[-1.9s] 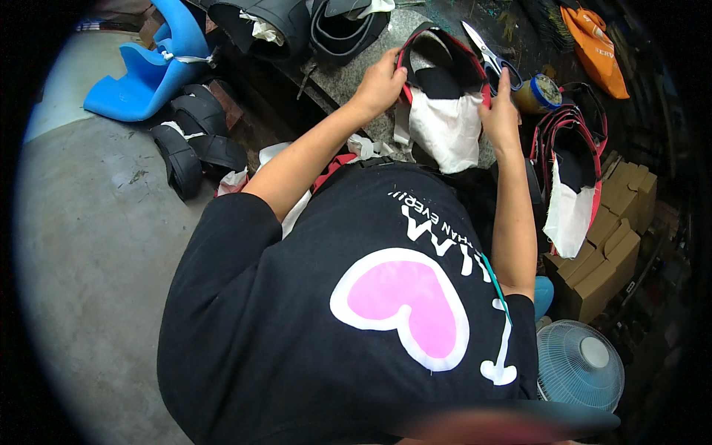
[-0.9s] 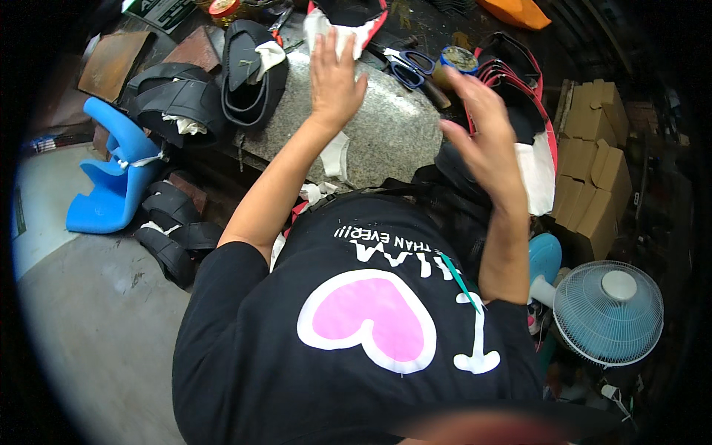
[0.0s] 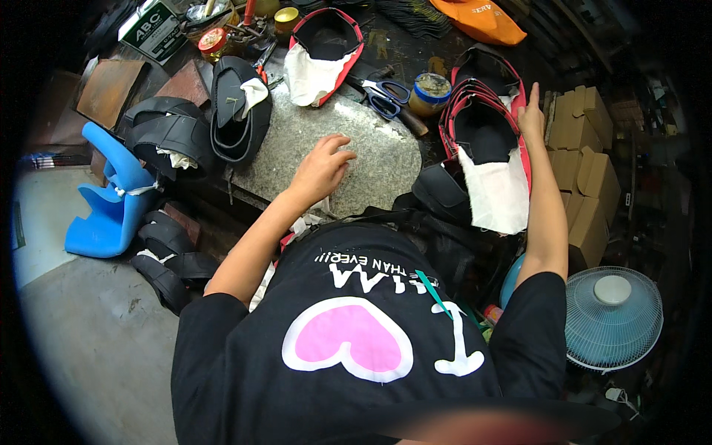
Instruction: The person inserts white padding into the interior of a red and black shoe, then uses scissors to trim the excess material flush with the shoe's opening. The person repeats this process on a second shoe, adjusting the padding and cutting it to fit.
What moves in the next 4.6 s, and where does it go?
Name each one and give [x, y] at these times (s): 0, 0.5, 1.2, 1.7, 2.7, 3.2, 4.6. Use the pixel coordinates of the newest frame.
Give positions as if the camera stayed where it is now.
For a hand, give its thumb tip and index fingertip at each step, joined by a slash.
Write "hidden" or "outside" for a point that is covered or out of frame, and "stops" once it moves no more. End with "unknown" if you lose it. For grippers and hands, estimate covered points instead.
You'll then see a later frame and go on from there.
red and black shoe upper with white lining: [491, 67] [543, 51] [366, 131] [354, 126] [338, 149] [336, 153] [341, 150]
left hand: [344, 166]/[353, 155] [353, 160]/[364, 148] [324, 127]/[314, 100] [328, 117]/[286, 105] [316, 157]/[315, 151] [345, 145]/[338, 110] [351, 125]/[346, 117]
right hand: [522, 105]/[537, 83] [572, 91]/[604, 94] [446, 125]/[479, 88] [472, 122]/[495, 91] [374, 135]/[388, 106] [367, 139]/[393, 101] [366, 143]/[373, 105]

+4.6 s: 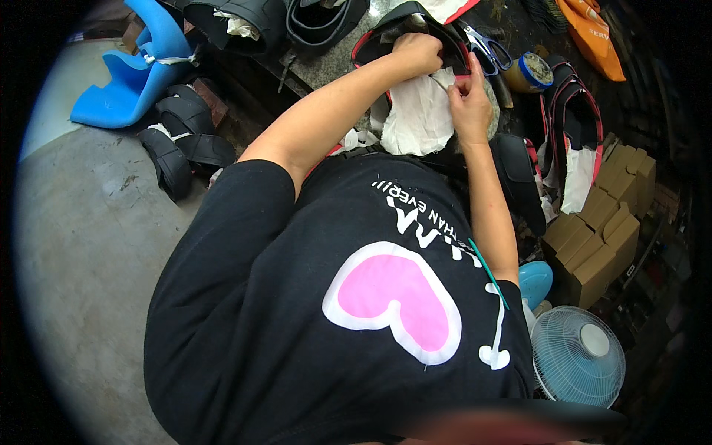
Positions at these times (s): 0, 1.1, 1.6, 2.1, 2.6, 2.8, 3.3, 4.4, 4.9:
red and black shoe upper with white lining: [416, 82] [416, 85] [421, 89] [420, 89] [424, 90] [424, 90] [422, 89] [433, 91] [434, 91]
left hand: [440, 63]/[436, 53] [441, 63]/[436, 53] [443, 78]/[442, 63] [443, 69]/[439, 60] [446, 70]/[442, 61] [446, 71]/[441, 60] [447, 69]/[440, 60] [454, 80]/[442, 63] [456, 78]/[442, 64]
right hand: [450, 86]/[475, 56] [449, 79]/[475, 57] [462, 92]/[493, 61] [444, 93]/[472, 57] [459, 80]/[496, 56] [466, 74]/[499, 55] [456, 78]/[480, 48] [471, 100]/[500, 78] [480, 134]/[494, 106]

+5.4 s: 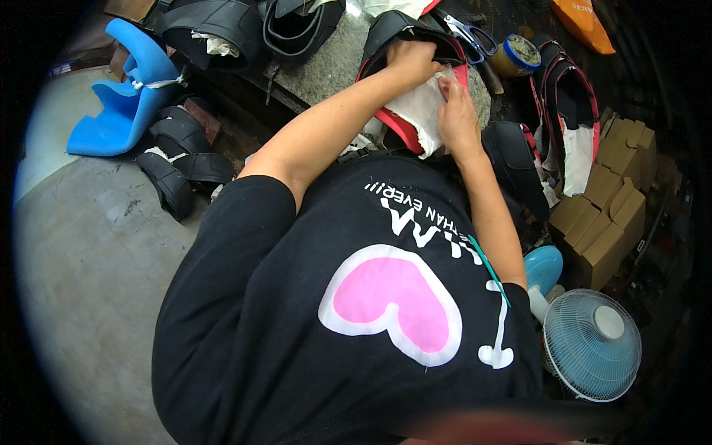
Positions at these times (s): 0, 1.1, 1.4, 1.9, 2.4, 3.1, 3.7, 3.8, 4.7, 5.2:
left hand: [443, 68]/[427, 57] [443, 68]/[454, 64] [438, 69]/[453, 65] [441, 91]/[455, 64] [420, 82]/[442, 57] [432, 70]/[427, 59] [431, 66]/[425, 61] [432, 67]/[425, 62] [438, 80]/[440, 73] [428, 82]/[436, 77]
right hand: [447, 100]/[444, 81] [462, 109]/[477, 88] [452, 130]/[469, 104] [459, 112]/[487, 84] [448, 74]/[480, 48] [448, 72]/[480, 47] [438, 75]/[484, 49] [439, 74]/[484, 48] [449, 78]/[489, 55] [442, 61]/[480, 46]

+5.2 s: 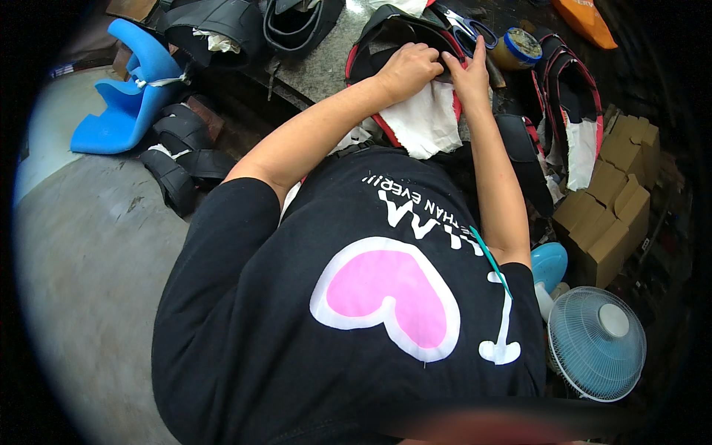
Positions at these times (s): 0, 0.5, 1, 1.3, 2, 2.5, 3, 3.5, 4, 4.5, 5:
left hand: [430, 76]/[437, 71] [415, 60]/[424, 51] [414, 62]/[427, 55] [415, 75]/[423, 50] [423, 69]/[427, 56] [427, 61]/[422, 51] [429, 61]/[427, 49] [431, 58]/[432, 46] [435, 64]/[436, 52] [424, 82]/[434, 69] [416, 66]/[422, 61]
right hand: [443, 55]/[482, 40] [436, 50]/[464, 29] [431, 72]/[432, 48] [428, 67]/[426, 51] [438, 70]/[445, 49] [442, 58]/[447, 40] [441, 49]/[446, 37] [435, 64]/[475, 41] [440, 59]/[470, 39] [455, 67]/[452, 44] [437, 76]/[437, 51]

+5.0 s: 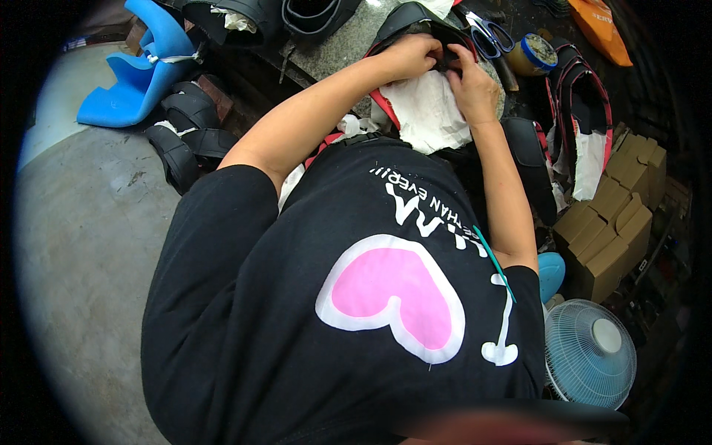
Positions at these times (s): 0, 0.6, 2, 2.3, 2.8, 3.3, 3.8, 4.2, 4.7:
blue-handled scissors: [484, 30] [484, 30] [493, 26] [521, 60] [475, 102] [464, 88] [454, 81] [454, 81] [460, 86]
left hand: [431, 62]/[438, 58] [443, 65]/[441, 57] [379, 8]/[386, 0] [393, 42]/[408, 35] [408, 55]/[424, 60] [417, 56]/[424, 52] stops
right hand: [451, 74]/[454, 49] [455, 69]/[458, 61] [500, 41]/[507, 37] [523, 84]/[526, 82] [485, 126]/[509, 122] [476, 107]/[502, 99] [470, 96]/[487, 82] [471, 98]/[484, 84] [474, 98]/[493, 95]

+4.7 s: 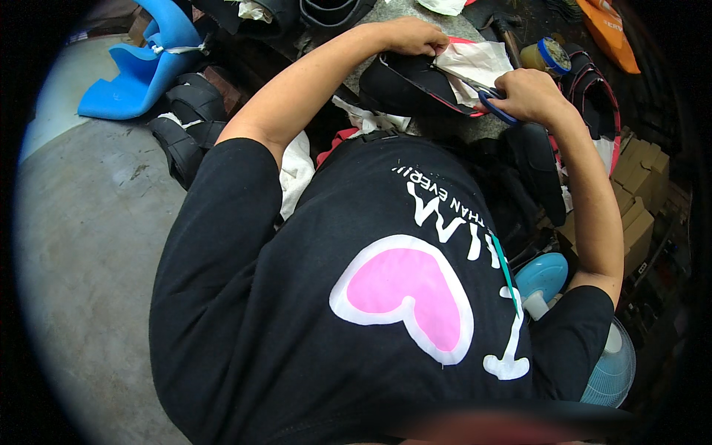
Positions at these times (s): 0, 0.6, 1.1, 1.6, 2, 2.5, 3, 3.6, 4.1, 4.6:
red and black shoe upper with white lining: [436, 77] [440, 74] [434, 78] [451, 81] [424, 55] [433, 64] [436, 68] stops
blue-handled scissors: [478, 88] [500, 89] [503, 56] [513, 74] [513, 74] [513, 74] [513, 74] hidden hidden hidden
left hand: [434, 53]/[438, 50] [438, 44]/[445, 31] [408, 24]/[421, 21] [481, 29]/[485, 25] [437, 50]/[449, 33] [441, 79]/[454, 52] [451, 76]/[464, 62] [457, 78]/[475, 58] [459, 83]/[473, 57] [458, 84]/[473, 60]
right hand: [490, 100]/[508, 97] [506, 98]/[523, 100] [509, 63]/[519, 72] [491, 50]/[518, 34] [473, 66]/[506, 40] [482, 77]/[474, 55] [479, 74]/[474, 61] [480, 85]/[480, 74] [483, 86]/[482, 77] [481, 75]/[485, 66]

